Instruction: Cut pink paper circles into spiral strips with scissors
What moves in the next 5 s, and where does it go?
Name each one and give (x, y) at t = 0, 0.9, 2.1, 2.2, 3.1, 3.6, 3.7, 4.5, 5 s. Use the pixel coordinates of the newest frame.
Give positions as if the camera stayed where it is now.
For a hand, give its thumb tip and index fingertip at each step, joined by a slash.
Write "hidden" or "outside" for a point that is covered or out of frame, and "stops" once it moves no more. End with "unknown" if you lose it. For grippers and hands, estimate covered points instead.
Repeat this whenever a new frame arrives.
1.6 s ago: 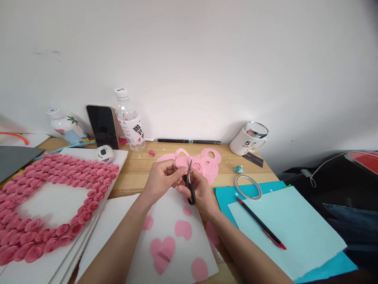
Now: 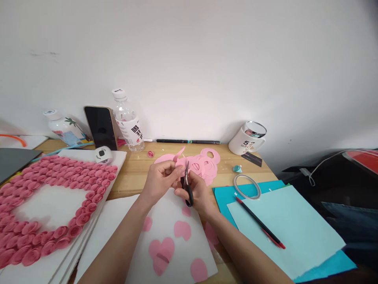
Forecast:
black-handled scissors: (187, 184) (187, 183) (199, 173) (203, 171) (188, 178) (217, 169) (218, 169) (196, 175) (198, 173)
pink paper circle with spiral cut: (181, 163) (179, 164) (182, 176) (185, 177) (175, 179) (195, 170) stops
small pink paper offcut: hidden hidden (176, 187) (174, 192) (155, 247) stops
left hand: (185, 167)/(177, 180) (181, 164)/(177, 173) (176, 183)/(172, 184) (177, 190)/(176, 187) unknown
right hand: (173, 193)/(183, 184) (174, 192)/(182, 184) (189, 170)/(192, 170) (194, 168)/(196, 166) (178, 180)/(183, 172) (209, 164)/(217, 159) (211, 164)/(220, 158) (187, 173)/(192, 165) (191, 171)/(195, 163)

